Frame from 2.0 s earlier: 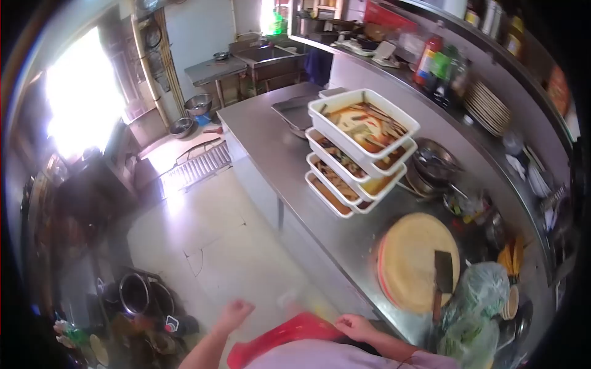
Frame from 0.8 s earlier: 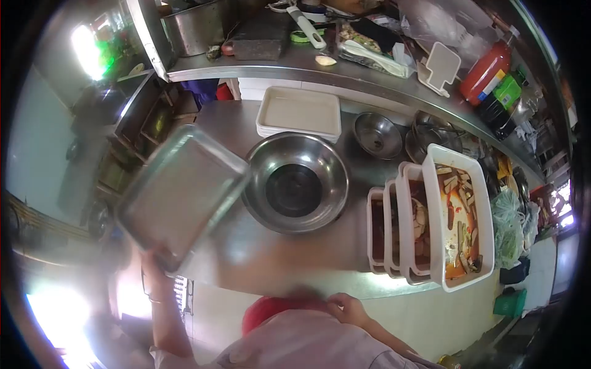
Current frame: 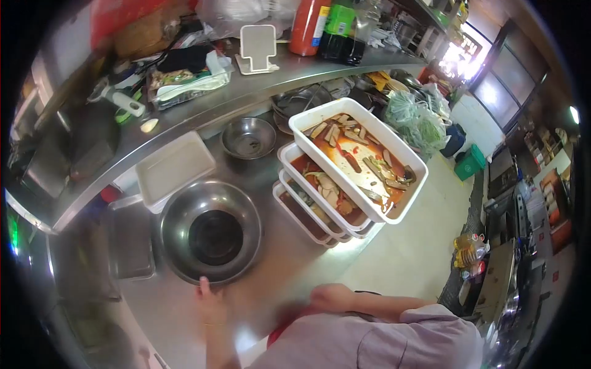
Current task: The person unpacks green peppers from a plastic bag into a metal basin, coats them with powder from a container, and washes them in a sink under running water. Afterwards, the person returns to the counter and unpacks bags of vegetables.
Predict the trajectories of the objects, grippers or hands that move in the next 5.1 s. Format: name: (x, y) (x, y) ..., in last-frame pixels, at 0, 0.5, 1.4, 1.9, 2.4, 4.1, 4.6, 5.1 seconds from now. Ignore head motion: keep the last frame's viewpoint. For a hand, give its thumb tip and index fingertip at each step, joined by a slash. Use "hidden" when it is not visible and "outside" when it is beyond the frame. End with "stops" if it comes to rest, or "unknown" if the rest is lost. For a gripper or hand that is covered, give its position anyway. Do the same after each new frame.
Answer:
large steel basin: (211, 232) (191, 278) (273, 273) stops
stack of white food trays: (348, 171) (348, 171) (331, 177) (313, 176) (268, 185) (256, 186) stops
plastic bag of green peppers: (404, 111) (404, 111) (404, 111) (404, 111) (404, 111) (402, 107) (422, 96) (402, 167)
left hand: (194, 280)/(200, 276) (195, 329)/(194, 324) (298, 243)/(296, 240) (286, 224)/(286, 222) (250, 247)/(252, 242) (376, 230)/(368, 229) (381, 209)/(375, 209) (375, 218)/(358, 219)
right hand: (315, 303)/(314, 299) (360, 275)/(357, 273) (351, 172)/(332, 178) (337, 168)/(318, 175) (303, 170)/(287, 178) (410, 88)/(409, 90) (428, 76)/(426, 76) (407, 140)/(407, 141)

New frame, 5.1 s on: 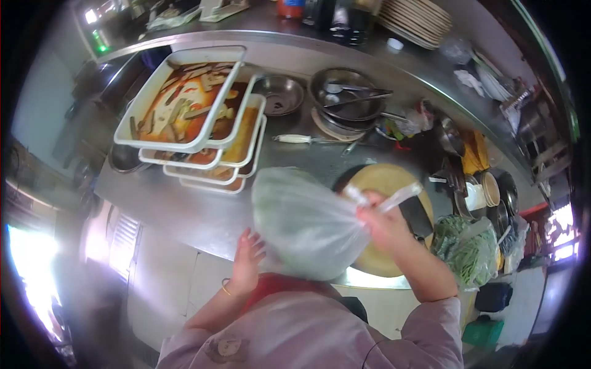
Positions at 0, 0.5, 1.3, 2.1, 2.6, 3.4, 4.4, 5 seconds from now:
plastic bag of green peppers: (305, 224) (271, 232) (281, 235) (280, 234) (285, 236) (301, 218) (282, 215) (292, 216)
handful of green peppers: hidden hidden hidden hidden hidden (311, 218) (311, 218) (306, 195)
left hand: (242, 239)/(247, 229) (250, 240)/(248, 225) (284, 228)/(286, 226) (288, 232)/(290, 228) (269, 237)/(265, 237) (260, 252)/(263, 249) (241, 196)/(240, 182) (287, 222)/(290, 209)
right hand: (357, 206)/(356, 208) (295, 222)/(293, 218) (296, 232)/(297, 228) (299, 248)/(298, 243) (315, 242)/(315, 240) (353, 199)/(359, 172) (309, 195)/(301, 179) (310, 192)/(318, 168)

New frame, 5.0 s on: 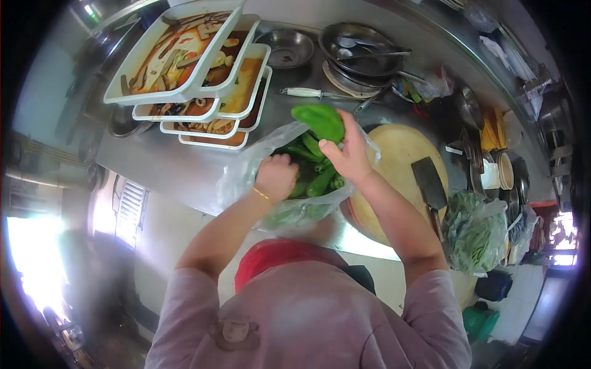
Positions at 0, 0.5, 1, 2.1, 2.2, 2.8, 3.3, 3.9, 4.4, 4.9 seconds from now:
plastic bag of green peppers: (297, 173) (285, 179) (280, 180) (283, 163) (286, 165) (283, 183) stops
handful of green peppers: (312, 148) (289, 188) (276, 190) (270, 154) (269, 159) (267, 170) (252, 176) (257, 172) (268, 165) (272, 175)
left hand: (292, 180)/(296, 166) (277, 219)/(271, 178) (262, 195)/(253, 173) (254, 161)/(251, 147) (254, 165)/(250, 151) (264, 182)/(251, 164) (248, 169)/(251, 165) (251, 166)/(255, 157) (263, 164)/(271, 160) (262, 183)/(256, 162)
right hand: (318, 145)/(327, 119) (306, 148)/(295, 131) (310, 150)/(295, 135) (295, 167)/(297, 135) (292, 172)/(298, 146) (267, 181)/(278, 170) (268, 171)/(278, 169) (272, 168)/(275, 169) (283, 163)/(280, 165) (295, 167)/(279, 164)

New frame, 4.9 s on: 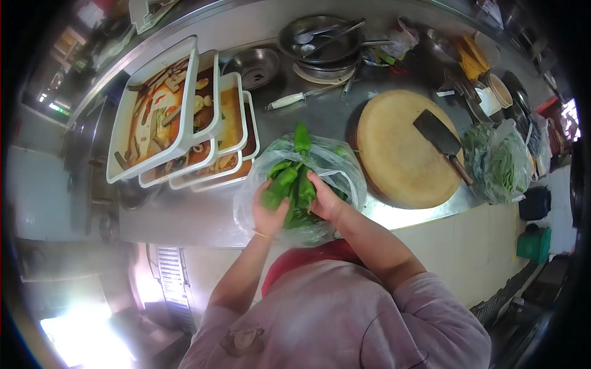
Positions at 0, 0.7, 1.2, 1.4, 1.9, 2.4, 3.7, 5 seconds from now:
plastic bag of green peppers: (302, 189) (302, 189) (302, 189) (302, 189) (302, 189) (302, 189) (313, 195) (314, 226)
handful of green peppers: (291, 187) (283, 194) (284, 194) (284, 196) (287, 195) (296, 188) (306, 195) (306, 195)
left hand: (285, 199)/(271, 182) (266, 193)/(273, 188) (269, 193)/(279, 186) (268, 196)/(278, 188) (273, 202)/(276, 191) (301, 203)/(280, 173) (286, 210)/(272, 172) (273, 295)/(267, 292)
right hand: (308, 171)/(293, 175) (303, 183)/(295, 183) (300, 188)/(304, 178) (293, 204)/(314, 182) (289, 215)/(316, 182) (315, 186)/(317, 169) (347, 184)/(358, 165) (354, 267)/(351, 261)

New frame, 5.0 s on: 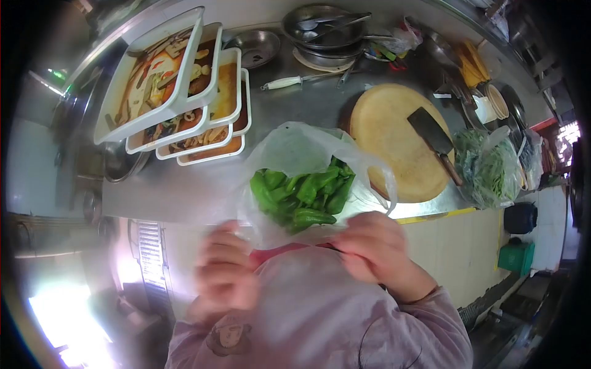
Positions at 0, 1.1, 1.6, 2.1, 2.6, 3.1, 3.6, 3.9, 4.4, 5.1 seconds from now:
plastic bag of green peppers: (305, 189) (296, 164) (298, 168) (300, 168) (314, 171) (304, 173) (311, 170) (310, 169) (311, 173) (303, 158)
handful of green peppers: (300, 194) (287, 162) (292, 168) (301, 173) stops
left hand: (253, 267)/(247, 262) (259, 183)/(248, 159) (273, 194)/(269, 169) (256, 209)/(227, 184) (233, 192)/(231, 185) (224, 200)/(234, 187) (292, 198)/(302, 191) (241, 174)/(257, 162) (271, 187)/(270, 183) (297, 142)/(296, 139)
right hand: (342, 245)/(339, 237) (301, 139)/(302, 126) (304, 149)/(307, 136) (383, 169)/(400, 140) (402, 177)/(394, 181) (370, 160)/(353, 145) (352, 164)/(347, 151) (346, 156)/(347, 129) (356, 192)/(355, 179) (362, 176)/(361, 161)

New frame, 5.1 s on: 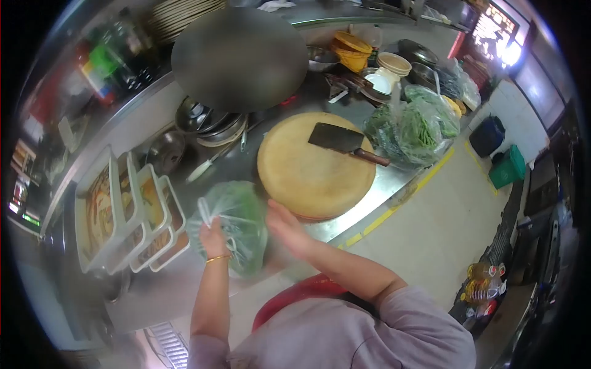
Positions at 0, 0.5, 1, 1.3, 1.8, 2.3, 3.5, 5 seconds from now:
plastic bag of green peppers: (233, 226) (243, 221) (248, 225) (228, 223) (226, 224) (228, 224) (243, 231) (233, 230)
left hand: (218, 217)/(218, 216) (237, 216)/(232, 215) (233, 229)/(230, 225) (235, 232)/(232, 224) (250, 239)/(244, 237) (253, 248)/(245, 250) (248, 276)/(244, 275) (204, 245)/(203, 237)
right hand: (271, 219)/(271, 206) (397, 238)/(392, 240) (368, 227)/(364, 225) (252, 230)/(248, 225) (249, 227)/(245, 223) (256, 190)/(255, 191) (255, 210)/(243, 198) (232, 212)/(233, 200)

